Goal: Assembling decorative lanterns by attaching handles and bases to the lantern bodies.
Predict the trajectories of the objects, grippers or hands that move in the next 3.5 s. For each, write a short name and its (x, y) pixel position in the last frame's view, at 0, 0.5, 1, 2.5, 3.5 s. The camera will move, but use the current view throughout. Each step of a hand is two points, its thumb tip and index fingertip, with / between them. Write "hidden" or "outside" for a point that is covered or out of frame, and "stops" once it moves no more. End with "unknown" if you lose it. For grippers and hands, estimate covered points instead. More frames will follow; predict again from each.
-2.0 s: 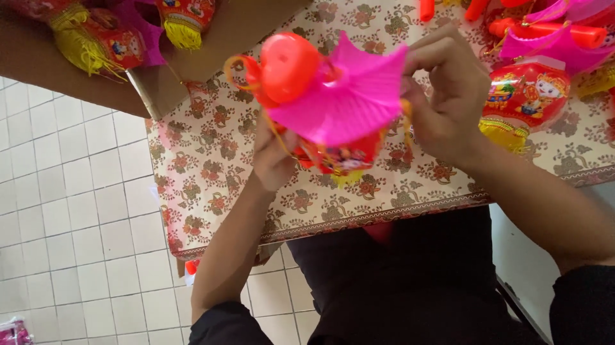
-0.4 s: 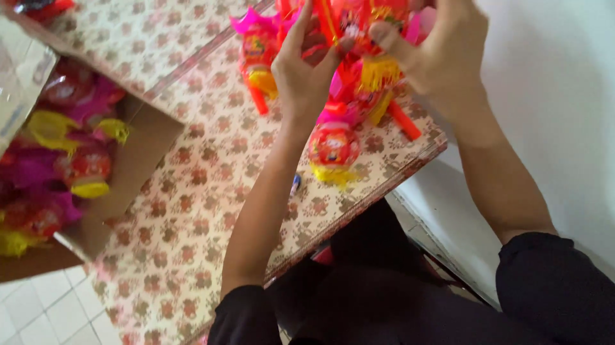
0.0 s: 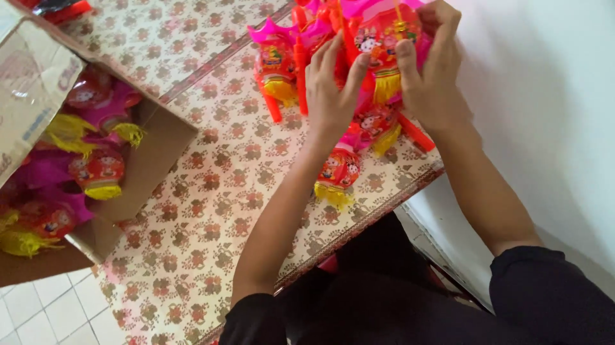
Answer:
red lantern with pink roof: (386, 40) (385, 45) (345, 60) hidden hidden
left hand: (366, 58)/(338, 31) (360, 64)/(334, 27) (347, 82)/(298, 45) (138, 138)/(104, 126) (94, 176)/(61, 182)
right hand: (400, 46)/(417, 11) (410, 47)/(427, 5) (365, 71)/(371, 36) (165, 157)/(158, 139) (135, 136)/(124, 121)

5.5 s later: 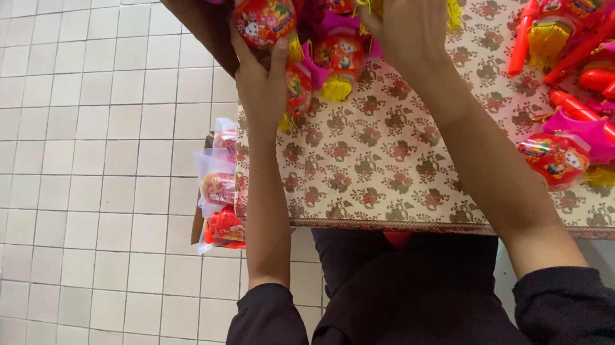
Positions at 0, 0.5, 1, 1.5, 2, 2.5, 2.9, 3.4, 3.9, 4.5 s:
red lantern with pink roof: (297, 91) (297, 91) (297, 91) (332, 146) (326, 162) (349, 158) (394, 174) (457, 161) (471, 128) (507, 104)
red lantern with pink roof: (264, 19) (261, 39) (264, 42) (265, 68) (275, 84) (276, 85) (269, 89) stops
red lantern with pink roof: (339, 54) (339, 54) (339, 54) (357, 90) (360, 77) (366, 78) stops
red lantern with pink roof: hidden hidden hidden (445, 54) (434, 53) (457, 55) stops
red plastic handle tube: hidden hidden hidden hidden hidden hidden (315, 92) (314, 109) (367, 119) (415, 114)
left hand: (280, 41)/(235, 21) (275, 63)/(240, 48) (278, 78)/(238, 65) (317, 122)/(263, 98) (308, 141)/(261, 104) (284, 125)/(255, 97) (296, 113)/(264, 86) (343, 148)/(354, 116) (368, 130)/(369, 105) (423, 124)/(419, 94)

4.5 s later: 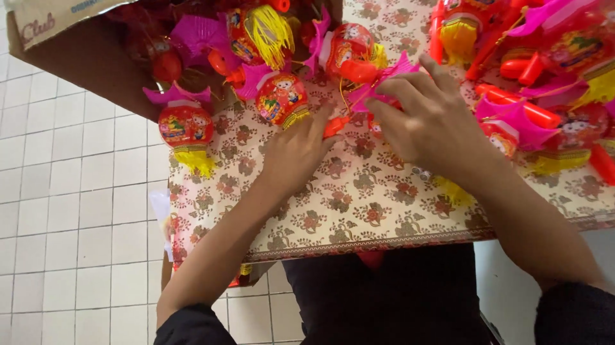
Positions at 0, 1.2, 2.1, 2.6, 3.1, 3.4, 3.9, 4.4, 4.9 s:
red lantern with pink roof: (394, 105) (408, 99) stops
red plastic handle tube: (332, 127) (329, 151) (329, 150) (331, 145) (328, 148) (330, 151) (330, 146) (333, 145) (324, 150)
red handle cap: hidden (346, 152) (352, 141) (353, 139) (353, 145) (352, 144) (352, 144) (351, 145) (343, 157)
left hand: (343, 136)/(331, 106) (332, 159)/(332, 139) (348, 166)/(325, 146) (340, 153)/(328, 135) (343, 152)/(322, 147) (345, 159)/(329, 142) (340, 152)/(324, 143) (337, 155)/(332, 139) (332, 154)/(326, 140)
right hand: (376, 119)/(369, 103) (340, 141)/(344, 140) (343, 147)/(348, 131) (344, 143)/(351, 130) (347, 143)/(353, 137) (347, 141)/(354, 137) (343, 141)/(353, 138) (343, 139)/(352, 137) (337, 158)/(345, 148)

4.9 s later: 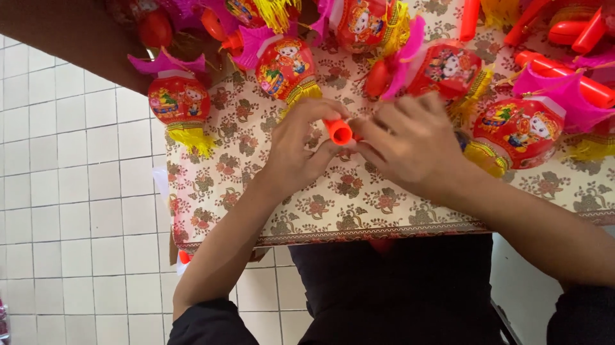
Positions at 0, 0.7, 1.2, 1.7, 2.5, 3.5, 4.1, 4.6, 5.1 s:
red plastic handle tube: (337, 130) (346, 134) (352, 137) (352, 136) (352, 137) (359, 137) (362, 140) (357, 136) (332, 121)
blue and white battery: hidden hidden hidden hidden hidden (447, 140) (421, 141) (377, 133) (345, 118)
left hand: (345, 136)/(339, 118) (357, 142)/(345, 126) (367, 151)/(354, 128) (366, 151)/(353, 128) (370, 154)/(358, 126) (369, 153)/(362, 129) (373, 157)/(364, 132) (370, 152)/(362, 126) (342, 133)/(336, 111)
right hand: (351, 138)/(360, 127) (410, 125)/(415, 131) (446, 135)/(454, 142) (452, 125)/(457, 134) (382, 142)/(396, 121) (445, 161)/(445, 128) (429, 143)/(424, 134) (375, 150)/(384, 130) (352, 138)/(353, 131)

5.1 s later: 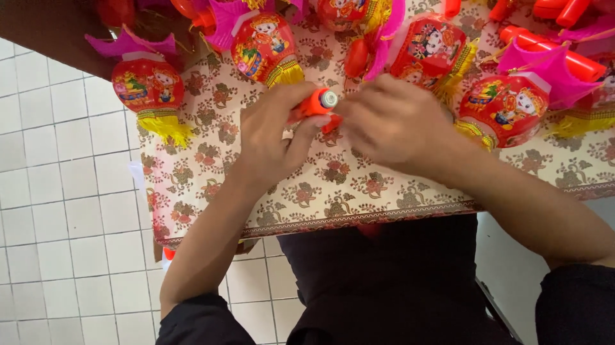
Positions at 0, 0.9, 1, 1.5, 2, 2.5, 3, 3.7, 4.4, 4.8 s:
red plastic handle tube: (315, 103) (330, 114) (331, 115) (336, 116) (336, 114) (326, 119) (316, 130) (327, 132) (331, 127) (325, 114)
red handle cap: (332, 123) (359, 109) (358, 112) (360, 108) (357, 109) (362, 104) (350, 119) hidden hidden (356, 108)
left hand: (326, 116)/(318, 92) (338, 117)/(336, 104) (336, 120)/(338, 108) (326, 112)/(347, 101) (329, 111)/(342, 108) (345, 134)/(337, 106) (313, 97)/(335, 125) (329, 111)/(339, 143) (330, 103)/(337, 149) (346, 126)/(321, 109)
right hand: (337, 122)/(338, 114) (358, 119)/(356, 101) (356, 116)/(356, 105) (360, 110)/(356, 99) (354, 114)/(351, 102) (358, 116)/(354, 99) (350, 115)/(355, 126) (359, 115)/(361, 130) (352, 109)/(359, 116) (350, 115)/(366, 104)

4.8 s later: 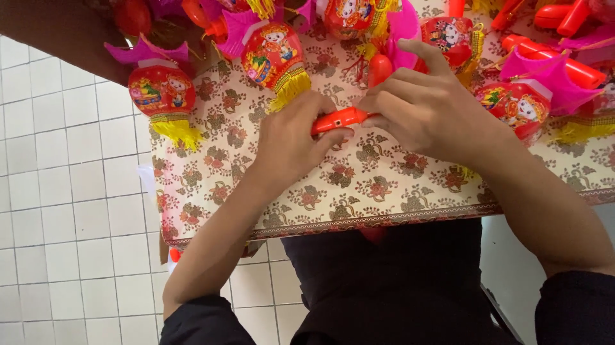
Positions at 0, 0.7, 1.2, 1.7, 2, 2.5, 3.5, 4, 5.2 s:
red lantern with pink roof: (447, 42) (447, 42) (447, 42) (433, 81) (417, 72) (391, 76) (377, 75) (394, 71) (388, 74)
red plastic handle tube: (332, 121) (344, 121) (350, 129) (340, 113) (301, 76) (260, 85) (262, 87) (276, 79) (278, 91)
red handle cap: (362, 115) (366, 116) (366, 110) (367, 101) (320, 54) (248, 30) (258, 49) (277, 45) (279, 53)
left hand: (352, 132)/(328, 116) (333, 107)/(331, 113) (340, 125)/(342, 151) (334, 137)/(337, 103) (293, 98)/(298, 72) (255, 91)/(277, 53) (239, 100)/(286, 113) (260, 85)/(294, 106) (262, 96)/(303, 104)
right hand: (356, 122)/(372, 111) (365, 122)/(365, 113) (359, 128)/(363, 118) (390, 128)/(386, 47) (416, 142)/(402, 35) (392, 125)/(411, 49) (382, 119)/(395, 44) (354, 108)/(444, 46) (356, 111)/(431, 49)

